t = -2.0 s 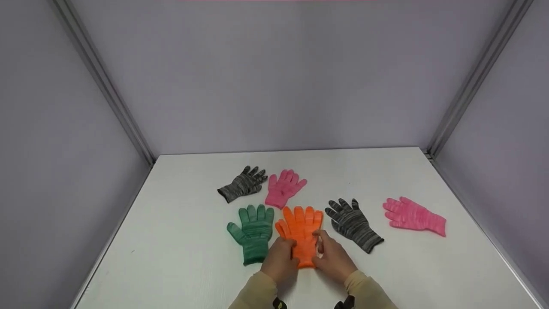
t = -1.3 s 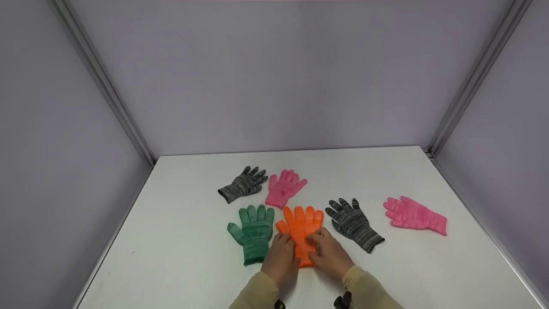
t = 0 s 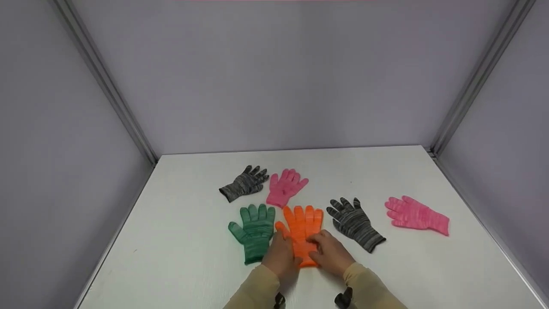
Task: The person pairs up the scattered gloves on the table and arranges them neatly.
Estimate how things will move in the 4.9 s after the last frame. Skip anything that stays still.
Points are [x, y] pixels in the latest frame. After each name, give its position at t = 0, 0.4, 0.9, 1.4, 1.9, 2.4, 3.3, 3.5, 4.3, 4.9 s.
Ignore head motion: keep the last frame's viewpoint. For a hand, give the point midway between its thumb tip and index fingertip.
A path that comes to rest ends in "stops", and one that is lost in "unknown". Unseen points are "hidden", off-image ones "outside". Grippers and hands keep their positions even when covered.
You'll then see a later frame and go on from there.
left hand: [294, 250] [296, 245] [300, 243] [300, 246] [302, 243] [299, 239] [299, 221] [299, 217] stops

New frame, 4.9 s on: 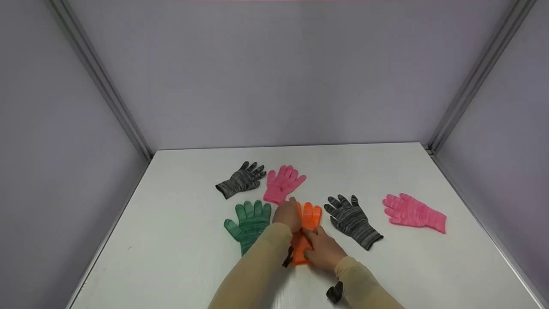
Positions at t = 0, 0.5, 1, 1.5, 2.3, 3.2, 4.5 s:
right hand: [302, 240] [302, 237] [304, 229] [305, 227] [309, 227] [314, 226] [315, 222]

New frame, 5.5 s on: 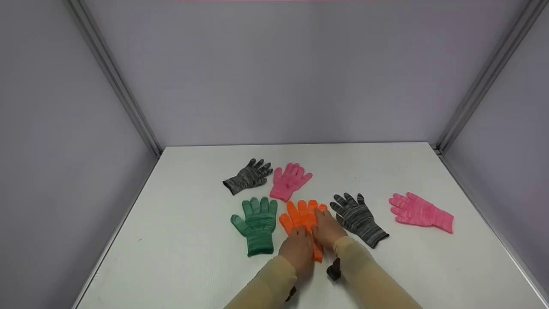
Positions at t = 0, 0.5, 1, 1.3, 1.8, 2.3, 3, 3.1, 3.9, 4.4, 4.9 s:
right hand: [312, 217] [312, 226] [309, 246] [306, 243] [305, 241] [305, 240] [313, 237] [321, 234] [378, 224] [373, 227] [374, 229]

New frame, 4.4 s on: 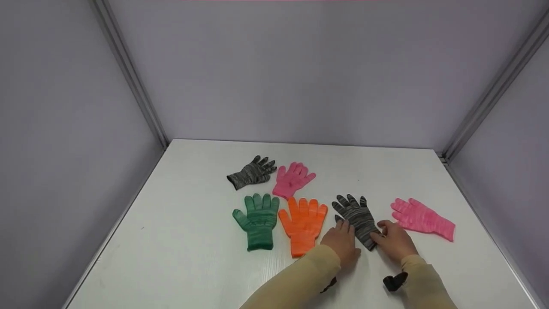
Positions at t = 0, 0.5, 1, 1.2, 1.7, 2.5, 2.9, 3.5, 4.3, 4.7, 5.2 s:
left hand: [356, 239] [354, 240] [354, 239] [355, 237] [358, 241] [355, 240] [355, 241] [363, 252] [358, 260] [353, 250] [355, 246]
right hand: [373, 230] [374, 232] [372, 233] [367, 236] [367, 231] [370, 253] [369, 246] [363, 229] [362, 241] [365, 252] [369, 248]

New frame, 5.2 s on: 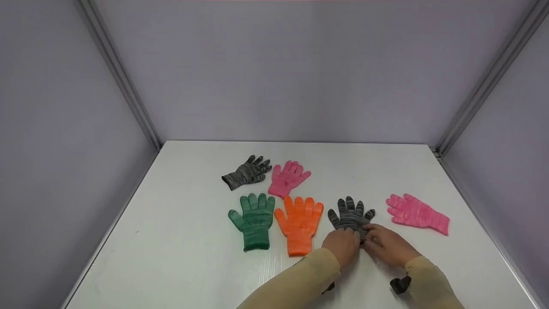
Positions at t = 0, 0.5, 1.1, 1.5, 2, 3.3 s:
left hand: [352, 243] [352, 242] [351, 241] [349, 248] [349, 252] [302, 218]
right hand: [365, 245] [358, 245] [354, 243] [354, 247] [356, 249] [334, 228]

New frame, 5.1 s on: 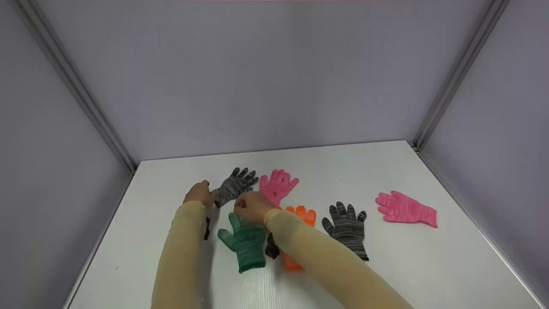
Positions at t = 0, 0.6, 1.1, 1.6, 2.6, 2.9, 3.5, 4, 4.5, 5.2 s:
gray and black striped glove: [233, 186] [234, 186] [232, 185] [231, 184] [226, 193] [224, 194] [244, 191] [271, 205] [303, 217] [340, 221]
left hand: [210, 188] [214, 196] [212, 196] [216, 192] [214, 196] [213, 197] [234, 194] [255, 206] [285, 219] [316, 224]
right hand: [233, 210] [231, 206] [229, 209] [221, 203] [223, 202] [224, 196] [247, 194] [276, 201] [311, 212] [341, 208]

